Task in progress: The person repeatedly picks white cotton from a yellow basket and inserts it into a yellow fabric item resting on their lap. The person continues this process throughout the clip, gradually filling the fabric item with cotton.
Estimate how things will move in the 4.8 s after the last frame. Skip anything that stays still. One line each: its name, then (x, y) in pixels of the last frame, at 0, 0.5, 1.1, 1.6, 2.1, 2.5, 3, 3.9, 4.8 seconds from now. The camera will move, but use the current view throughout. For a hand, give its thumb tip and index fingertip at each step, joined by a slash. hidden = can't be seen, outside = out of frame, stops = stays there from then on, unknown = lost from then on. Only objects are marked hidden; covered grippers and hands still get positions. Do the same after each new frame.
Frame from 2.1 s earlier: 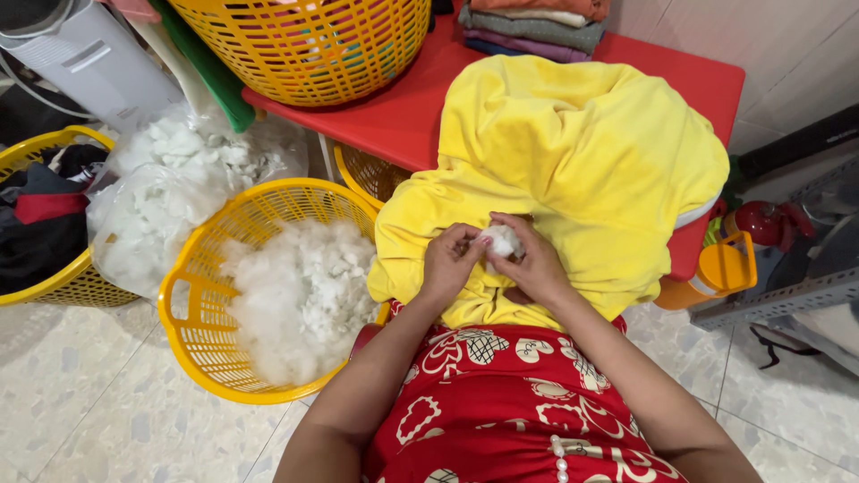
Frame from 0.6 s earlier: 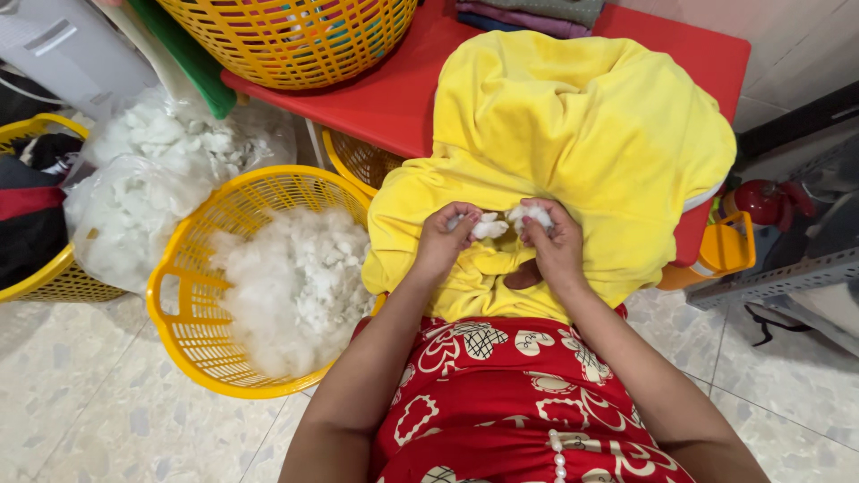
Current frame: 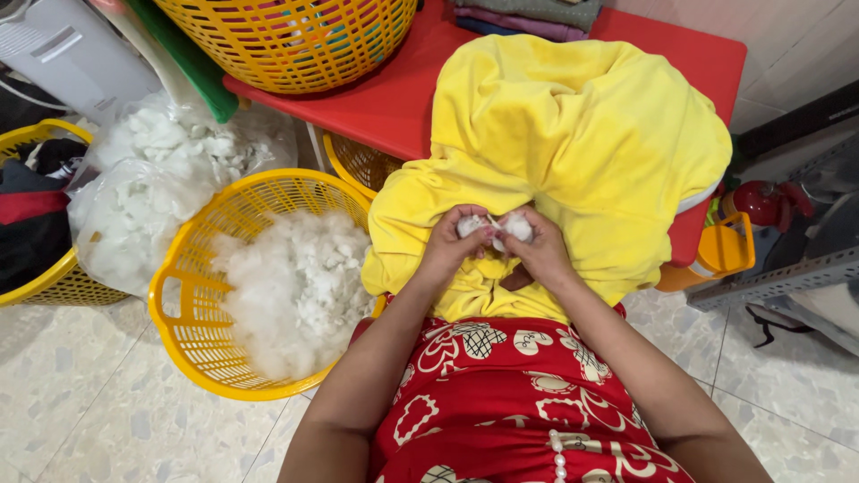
small clump of white cotton: (502, 227) (507, 230) (511, 225) (513, 233) (530, 226) (554, 218) (522, 230) (531, 222) (494, 230)
left hand: (487, 229)/(485, 219) (482, 231)/(479, 225) (483, 229)/(487, 216) (492, 239)/(487, 233) (483, 230)/(476, 227) (456, 216)/(454, 203) (499, 240)/(497, 226) (300, 256)/(277, 269) (485, 232)/(486, 215)
right hand: (499, 237)/(499, 225) (505, 235)/(508, 224) (513, 227)/(521, 219) (503, 241)/(507, 228) (521, 233)/(527, 224) (531, 222)/(537, 214) (511, 238)/(505, 225) (505, 231)/(502, 222) (497, 248)/(498, 200)

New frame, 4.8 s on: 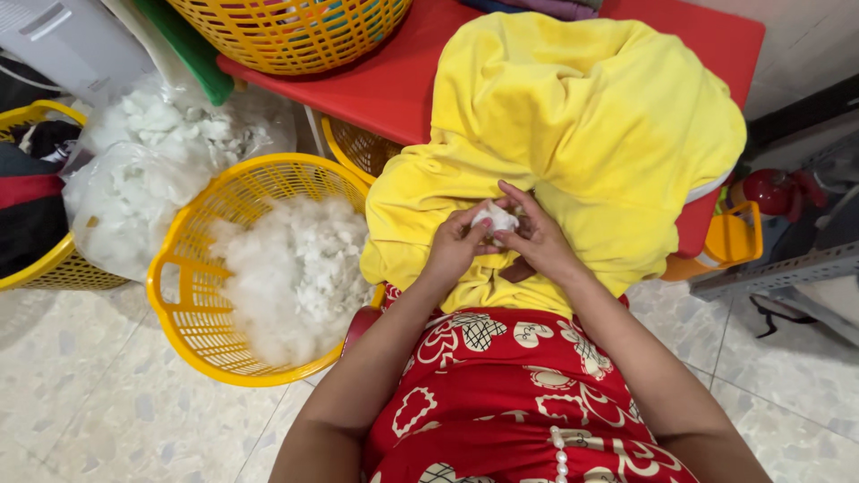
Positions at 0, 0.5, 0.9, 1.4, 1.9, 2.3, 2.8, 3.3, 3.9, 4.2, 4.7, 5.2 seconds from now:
small clump of white cotton: (497, 219) (515, 222) (541, 207) (475, 215) (507, 220) (504, 221) (524, 215) (510, 222) (484, 216) (487, 214) (498, 218) (522, 211)
left hand: (487, 221)/(489, 202) (492, 229)/(488, 221) (455, 213)/(450, 207) (457, 213)/(460, 197) (493, 232)/(496, 207) (490, 225)/(489, 215) (434, 199)/(431, 195) (497, 230)/(496, 220) (469, 213)/(466, 207) (469, 212)/(466, 207) (488, 226)/(486, 221) (468, 213)/(475, 194)
right hand: (499, 238)/(501, 188) (506, 225)/(511, 220) (526, 210)/(531, 209) (493, 228)/(484, 212) (513, 229)/(507, 225) (497, 230)/(495, 216) (512, 225)/(511, 212) (505, 233)/(501, 212) (499, 239)/(503, 218) (502, 237)/(503, 212) (497, 230)/(494, 220) (511, 218)/(509, 211)

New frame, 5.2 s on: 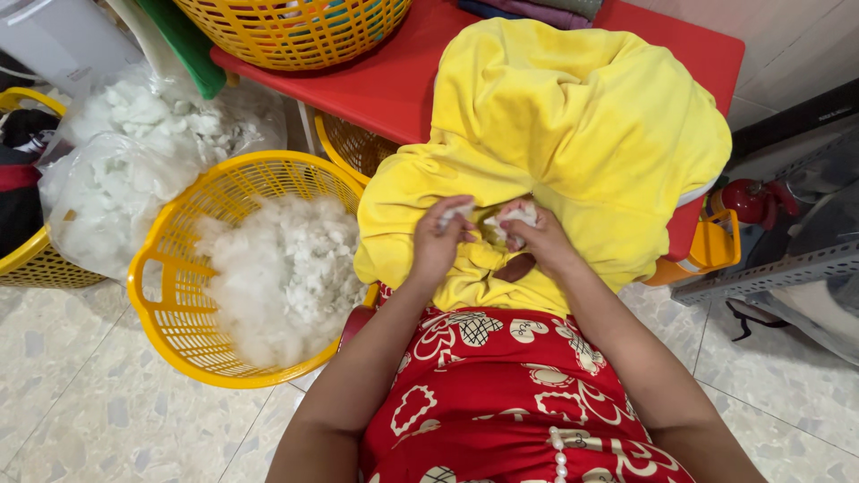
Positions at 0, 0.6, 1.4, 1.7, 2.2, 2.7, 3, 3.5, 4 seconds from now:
small clump of white cotton: (515, 217) (493, 228) (497, 227) (510, 218) (496, 221) (518, 222) (516, 224) (511, 224) (501, 235)
left hand: (463, 218)/(470, 199) (488, 232)/(487, 223) (476, 225)/(472, 224) (470, 218)/(471, 201) (483, 228)/(480, 219) (284, 215)/(275, 218) (309, 206)/(302, 196) (503, 226)/(495, 208) (499, 236)/(488, 210)
right hand: (504, 224)/(502, 217) (493, 239)/(490, 216) (501, 234)/(497, 229) (506, 224)/(504, 216) (500, 228)/(494, 214) (507, 221)/(499, 217) (509, 220)/(498, 214) (513, 206)/(498, 205) (507, 218)/(484, 207)

